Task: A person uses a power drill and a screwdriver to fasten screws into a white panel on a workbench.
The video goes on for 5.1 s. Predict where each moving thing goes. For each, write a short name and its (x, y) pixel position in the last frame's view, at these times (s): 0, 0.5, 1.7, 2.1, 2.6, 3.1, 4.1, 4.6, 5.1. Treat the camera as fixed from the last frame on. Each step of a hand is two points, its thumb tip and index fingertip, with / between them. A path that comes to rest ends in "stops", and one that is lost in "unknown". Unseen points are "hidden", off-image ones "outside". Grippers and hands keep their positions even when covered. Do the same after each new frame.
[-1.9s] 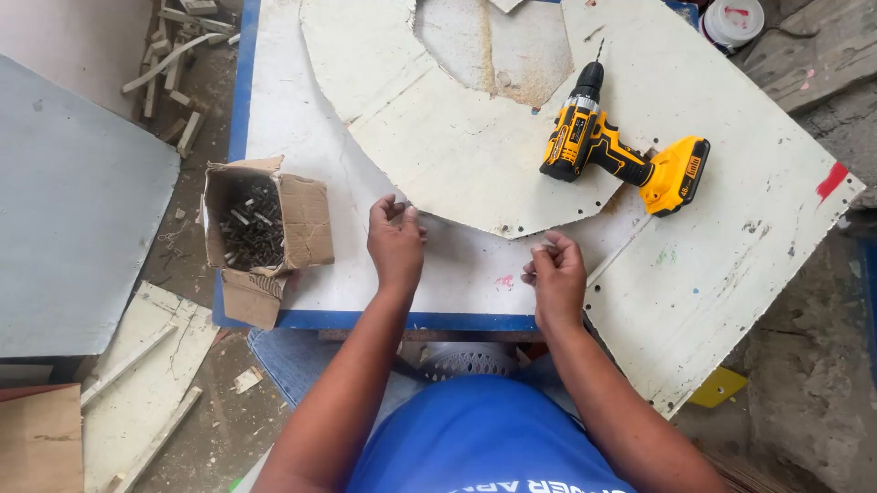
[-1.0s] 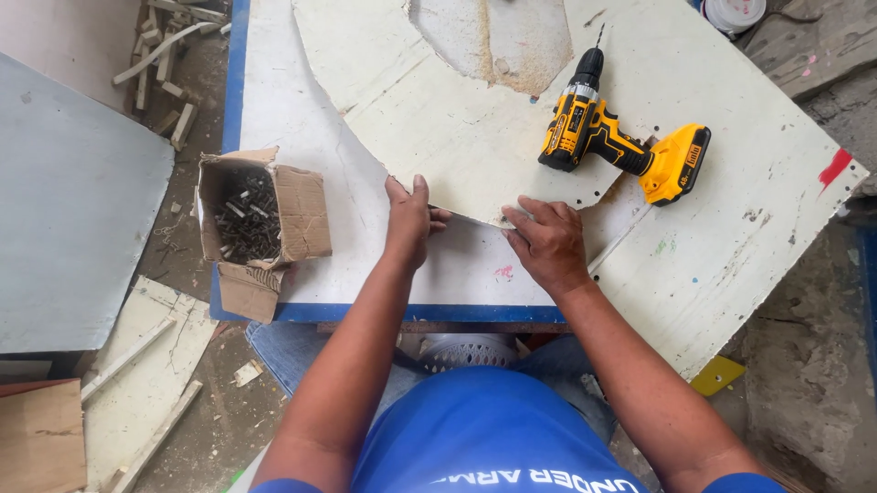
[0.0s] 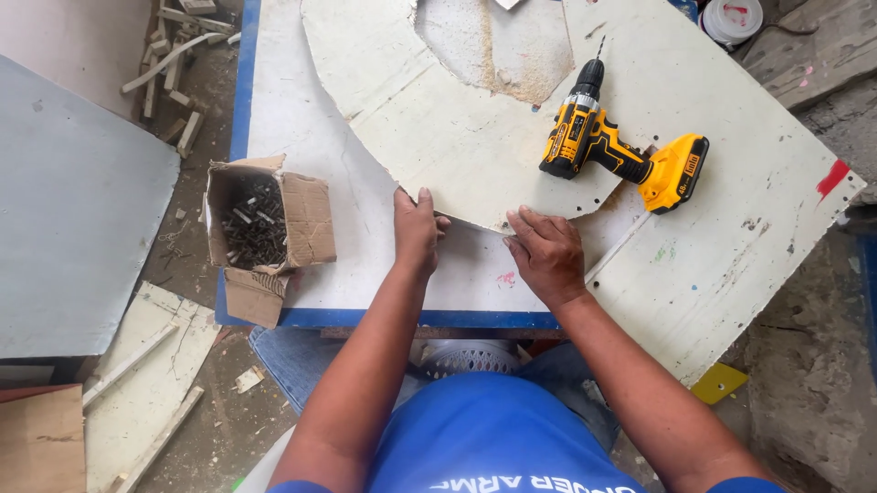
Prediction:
green-handled screwdriver: hidden hidden (700, 68) (594, 190) (584, 229) (580, 220) (542, 191) (548, 201) (540, 206)
left hand: (422, 191)/(409, 187) (419, 193)/(413, 194) (413, 193)/(404, 192) (415, 192)/(403, 187) (416, 192)/(407, 189) (417, 193)/(410, 192) (416, 194)/(409, 192) (416, 193)/(408, 190) (496, 233)/(508, 206)
right hand: (507, 238)/(509, 216) (574, 206)/(576, 195) (749, 60)/(744, 40) (616, 202)/(607, 181) (601, 232)/(610, 222) (592, 222)/(596, 209) (540, 188)/(547, 126) (563, 211)/(546, 169) (573, 216)/(545, 201)

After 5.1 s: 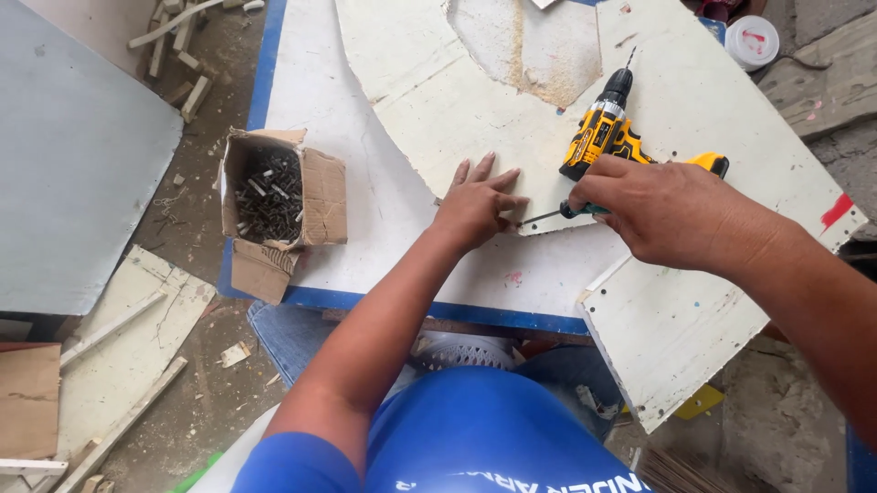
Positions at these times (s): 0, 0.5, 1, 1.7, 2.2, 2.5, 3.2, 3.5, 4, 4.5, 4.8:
green-handled screwdriver: (573, 208) (569, 207) (572, 193) (573, 190) (576, 192) (580, 190) (574, 209) (571, 210) (560, 208) (561, 206) (579, 202)
right hand: (606, 221)/(579, 203) (598, 218)/(579, 196) (576, 182)/(585, 155) (576, 171)/(606, 160) (596, 199)/(587, 172) (605, 203)/(589, 171) (643, 211)/(589, 205) (636, 203)/(570, 209) (622, 207)/(577, 205) (631, 195)/(569, 198) (598, 194)/(582, 193)

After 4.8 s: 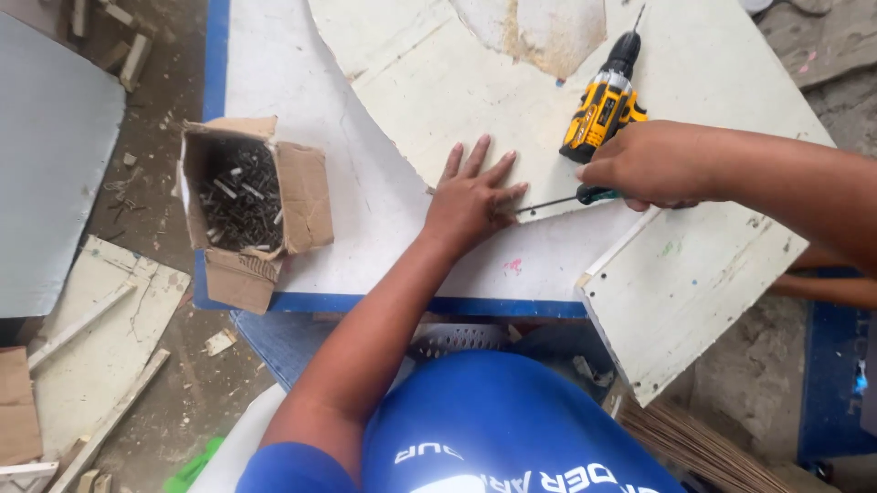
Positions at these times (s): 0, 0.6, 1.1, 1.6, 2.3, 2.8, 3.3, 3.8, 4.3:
green-handled screwdriver: (586, 194) (569, 201) (581, 193) (583, 196) (572, 201) (586, 196) (574, 208) (590, 192) (591, 187)
right hand: (608, 187)/(589, 184) (562, 183)/(568, 152) (570, 165)/(585, 180) (577, 148)/(610, 191) (621, 230)/(577, 191) (611, 231)/(571, 169) (575, 208)/(582, 180) (590, 168)/(588, 168) (618, 163)/(588, 185)

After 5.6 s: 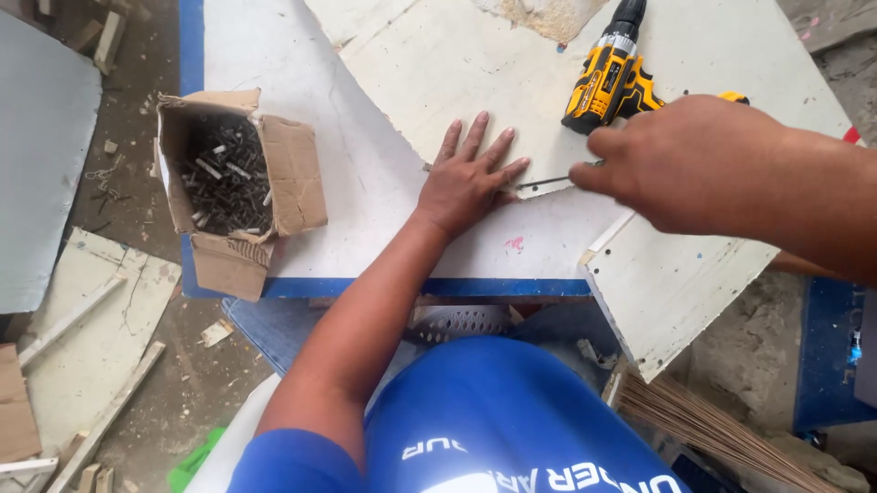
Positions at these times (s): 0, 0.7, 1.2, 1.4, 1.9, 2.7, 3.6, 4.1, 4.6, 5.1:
green-handled screwdriver: (567, 178) (557, 187) (569, 186) (592, 173) (585, 180) (579, 175) (588, 185) (577, 184) (584, 175) (600, 171)
right hand: (643, 189)/(577, 169) (627, 199)/(589, 186) (650, 189)/(582, 181) (624, 172)/(598, 158) (599, 169)/(587, 174) (570, 159)/(586, 127) (664, 184)/(584, 188) (628, 208)/(579, 171) (659, 188)/(579, 170) (626, 150)/(593, 158)

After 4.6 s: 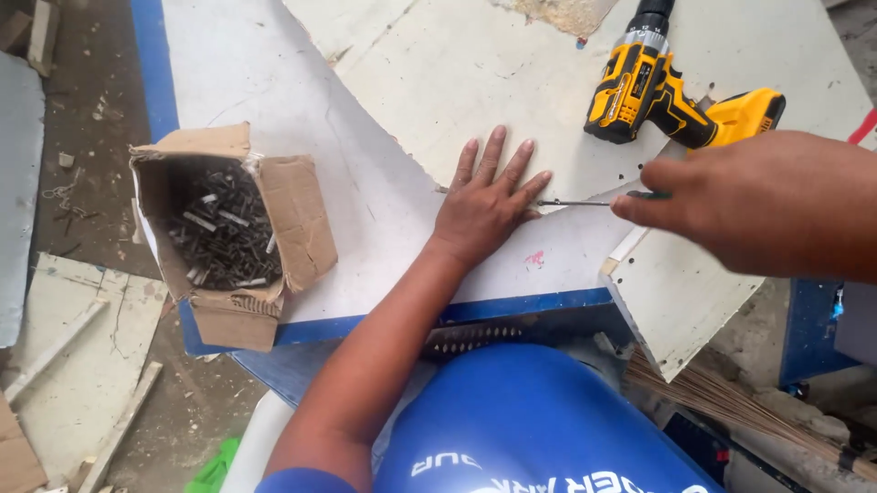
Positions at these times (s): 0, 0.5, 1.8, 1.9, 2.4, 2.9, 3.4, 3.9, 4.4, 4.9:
green-handled screwdriver: (621, 203) (646, 207) (653, 216) (634, 217) (659, 223) (635, 205) (629, 222) (633, 215) (625, 223) hidden
left hand: (546, 212)/(551, 173) (547, 214)/(554, 175) (540, 217)/(550, 178) (537, 217)/(544, 178) (536, 213)/(551, 177) (540, 218)/(552, 180) (538, 217)/(551, 179) (540, 215)/(551, 179) (537, 214)/(551, 179) (617, 264)/(600, 156)
right hand: (707, 220)/(615, 197) (679, 187)/(636, 190) (670, 192)/(648, 203) (631, 211)/(634, 206) (692, 201)/(658, 215) (651, 195)/(634, 193) (708, 237)/(648, 227) (742, 230)/(646, 201) (649, 260)/(637, 209) (599, 190)/(625, 188)

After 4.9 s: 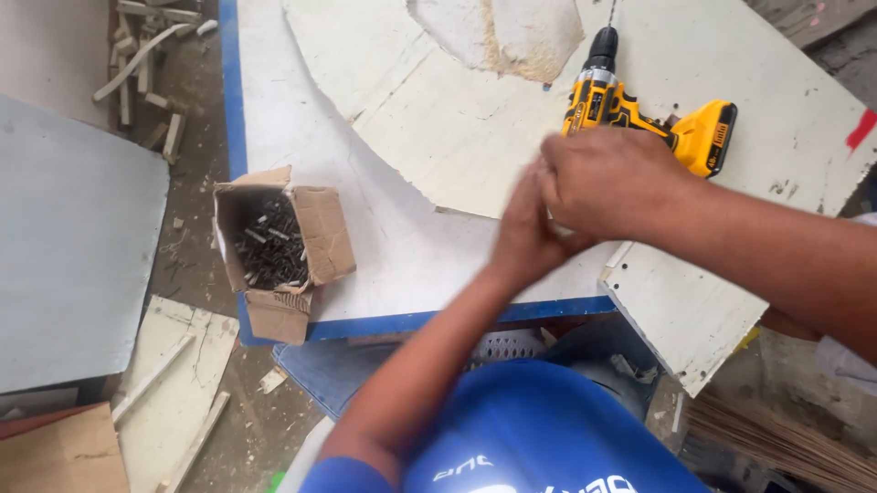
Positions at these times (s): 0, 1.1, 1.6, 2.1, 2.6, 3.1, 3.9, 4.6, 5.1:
left hand: (589, 247)/(553, 154) (531, 248)/(524, 205) (583, 233)/(583, 202) (607, 230)/(606, 216) (601, 213)/(587, 209) (595, 192)/(574, 206) (585, 195)/(584, 188) (579, 210)/(566, 204) (590, 206)/(573, 203)
right hand: (546, 176)/(574, 175) (540, 169)/(526, 146) (576, 200)/(522, 188) (599, 124)/(563, 112) (577, 124)/(561, 106) (618, 121)/(596, 105) (553, 148)/(528, 117) (579, 129)/(560, 113) (572, 152)/(541, 147)

